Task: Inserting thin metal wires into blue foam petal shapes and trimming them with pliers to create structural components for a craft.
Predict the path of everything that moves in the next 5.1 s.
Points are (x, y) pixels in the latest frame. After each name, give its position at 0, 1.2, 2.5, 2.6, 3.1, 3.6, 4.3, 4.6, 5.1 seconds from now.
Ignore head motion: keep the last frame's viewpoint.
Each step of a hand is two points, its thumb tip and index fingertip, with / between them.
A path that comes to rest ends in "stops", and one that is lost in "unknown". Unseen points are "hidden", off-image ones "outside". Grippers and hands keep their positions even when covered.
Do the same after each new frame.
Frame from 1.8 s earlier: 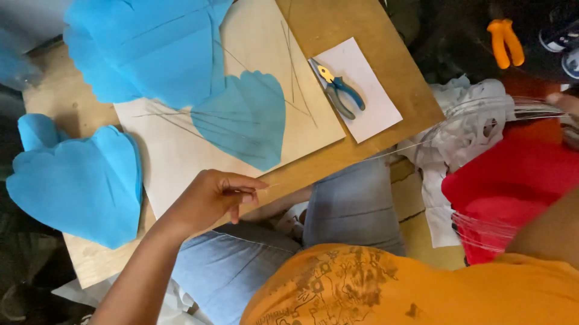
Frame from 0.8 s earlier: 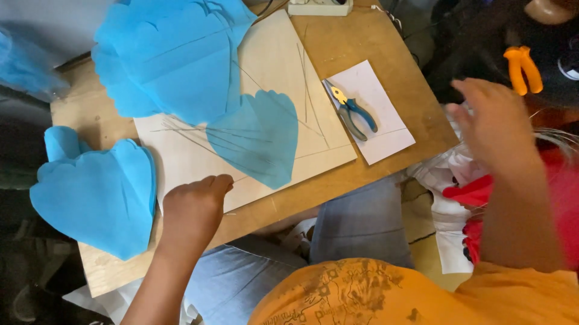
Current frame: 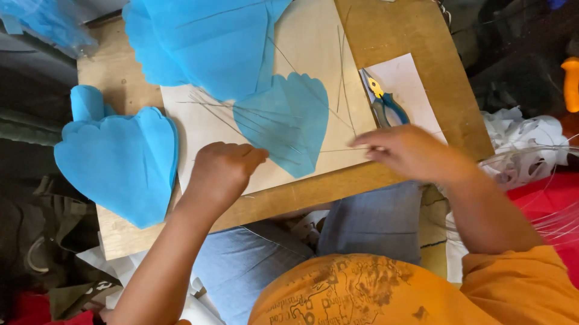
long thin metal wire strand: (321, 151) (320, 146) (313, 152) (314, 152) (311, 152) (306, 151) (314, 154) (310, 154) (301, 153)
left hand: (255, 150)/(261, 154) (270, 151)/(269, 141) (274, 143)/(286, 142) (274, 142)/(286, 140) (272, 134)/(282, 132) (285, 136)/(290, 132) (304, 142)/(297, 126) (275, 129)/(280, 118) (274, 140)/(276, 139)
right hand: (372, 154)/(352, 145) (364, 153)/(340, 145) (338, 152)/(325, 151) (337, 153)/(325, 154) (335, 163)/(325, 158) (333, 170)/(311, 152) (332, 172)/(316, 152) (335, 172)/(318, 154) (323, 166)/(305, 149)

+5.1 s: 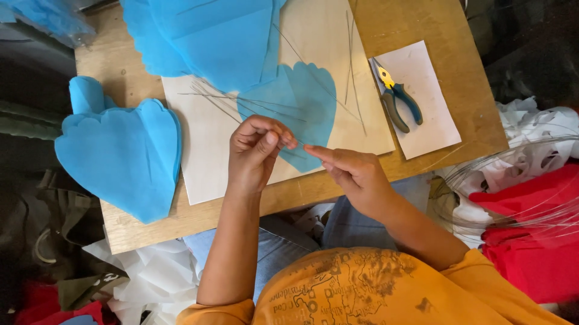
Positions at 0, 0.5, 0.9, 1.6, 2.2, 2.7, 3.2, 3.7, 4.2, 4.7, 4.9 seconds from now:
long thin metal wire strand: (303, 146) (296, 155) (297, 152) (316, 148) (327, 139) (331, 136) (337, 137) (338, 139) (348, 137) (357, 135) (358, 135)
left hand: (274, 133)/(276, 132) (283, 150)/(281, 149) (287, 144)/(285, 146) (299, 137)/(293, 133) (281, 118)/(277, 117) (281, 116)/(285, 117) (303, 123)/(306, 123) (281, 114)/(281, 114) (306, 123)/(307, 124) stops
right hand: (326, 160)/(307, 143) (329, 167)/(303, 151) (329, 167)/(307, 149) (334, 155)/(324, 150) (350, 146)/(340, 142) (351, 143)/(343, 143) (355, 143)/(347, 141) (367, 145)/(364, 142) (364, 140)/(361, 141) (381, 134)/(376, 140) (378, 135)/(375, 139)

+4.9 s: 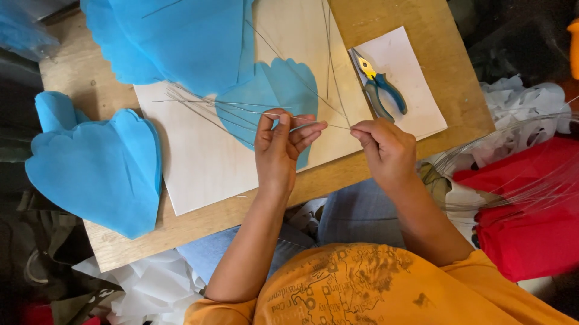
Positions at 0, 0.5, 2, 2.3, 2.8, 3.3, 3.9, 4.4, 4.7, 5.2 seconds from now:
long thin metal wire strand: (335, 126) (341, 115) (347, 114) (351, 66) (385, 39) (387, 51) (411, 70) (367, 120) (355, 110) (354, 113)
short thin metal wire piece: (292, 73) (292, 73) (292, 73) (292, 73) (292, 73) (308, 76) (313, 21) (328, 100) (321, 92) (318, 96)
left hand: (281, 116)/(285, 117) (276, 107)/(281, 108) (292, 86)/(293, 87) (252, 89)/(250, 71) (250, 101)/(253, 97) (271, 50)/(273, 52) (311, 80)/(311, 69) (374, 131)/(367, 128) (323, 98)/(327, 99) (343, 114)/(337, 97)
right hand: (355, 125)/(353, 130) (376, 123)/(370, 122) (383, 136)/(375, 111) (387, 94)/(377, 82) (430, 100)/(424, 92) (429, 104)/(425, 96) (440, 98)/(438, 88) (384, 136)/(379, 132) (385, 142)/(382, 141) (381, 140)/(377, 139)

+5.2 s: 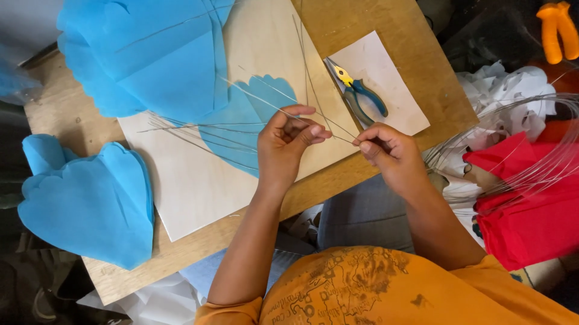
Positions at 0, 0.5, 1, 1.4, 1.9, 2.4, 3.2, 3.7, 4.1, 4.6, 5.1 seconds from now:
long thin metal wire strand: (331, 123) (329, 125) (326, 126) (326, 134) (325, 150) (329, 161) (344, 162) (343, 162) (341, 165) (341, 163) (339, 157)
short thin metal wire piece: (288, 113) (284, 114) (288, 118) (302, 124) (304, 139) (313, 150) (332, 154) (329, 154) (328, 160) (327, 158) (322, 152)
left hand: (318, 126)/(310, 110) (317, 125)/(310, 111) (281, 111)/(277, 95) (297, 120)/(295, 106) (280, 121)/(284, 107) (287, 129)/(293, 117) (312, 138)/(318, 129) (315, 140)/(319, 130) (313, 139)/(320, 129) (307, 134)/(316, 128) (301, 131)/(309, 127)
right hand: (361, 145)/(358, 145) (358, 147)/(355, 146) (360, 151)/(356, 150) (358, 155)/(353, 153) (360, 166)/(355, 164) (361, 176)/(354, 179) (311, 128)/(308, 125) (307, 131)/(306, 129) (303, 129)/(301, 127) (299, 128)/(299, 122) (288, 128)/(286, 123)

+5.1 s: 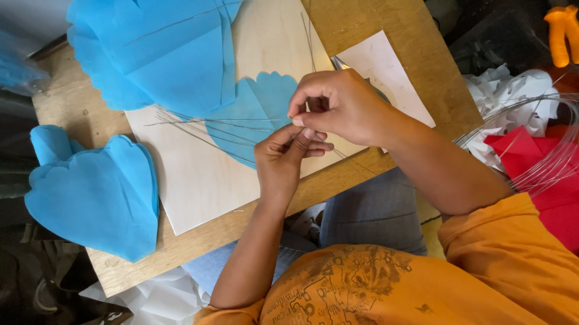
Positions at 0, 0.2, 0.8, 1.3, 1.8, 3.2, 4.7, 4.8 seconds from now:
long thin metal wire strand: (346, 156) (344, 156) (334, 153) (319, 145) (290, 131) (288, 120) (295, 158) (300, 162)
short thin metal wire piece: (335, 152) (331, 150) (320, 150) (300, 141) (285, 129) (268, 117) (265, 170) (271, 173)
left hand: (308, 130)/(316, 127) (316, 135)/(313, 126) (302, 135)/(299, 128) (282, 132)/(277, 125) (269, 123)/(264, 120) (306, 126)/(304, 126) (296, 164)/(293, 165) (300, 167)/(301, 173)
right hand: (296, 127)/(294, 122) (292, 117)/(288, 115) (277, 115)/(274, 111) (275, 116)/(262, 97) (299, 135)/(298, 135) (285, 117)/(275, 109) (303, 158)/(307, 158) (307, 162)/(314, 160)

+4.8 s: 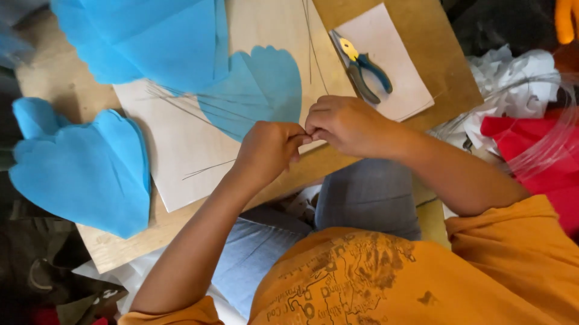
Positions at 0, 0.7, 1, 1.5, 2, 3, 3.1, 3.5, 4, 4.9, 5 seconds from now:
blue and yellow needle-nose pliers: (360, 63) (360, 63) (360, 63) (360, 63) (360, 63) (360, 63) (360, 63) (360, 63) (354, 63) (358, 159) (340, 156)
long thin metal wire strand: (306, 136) (318, 134) (322, 139) (323, 150) (327, 141) (333, 160) (331, 162) (329, 166) (349, 165) (335, 124) (335, 129)
short thin metal wire piece: (274, 147) (291, 146) (291, 151) (294, 158) (296, 154) (315, 168) (314, 173) (312, 173) (313, 188) (302, 144) (304, 148)
left hand: (305, 141)/(306, 148) (298, 144)/(303, 147) (293, 152)/(313, 140) (293, 157)/(317, 149) (316, 148)/(322, 150) (317, 173)/(333, 168) (322, 176)/(333, 170) (320, 179)/(330, 174) (316, 190)/(326, 189) (306, 146)/(314, 142) (306, 151)/(316, 145)
right hand: (313, 137)/(320, 135) (334, 126)/(337, 127) (330, 128)/(333, 131) (334, 147)/(341, 149) (343, 141)/(344, 139) (338, 155)/(345, 156) (334, 159)/(341, 158) (327, 164)/(336, 161) (351, 91)/(371, 78) (390, 181)/(380, 190) (365, 166)/(368, 189)

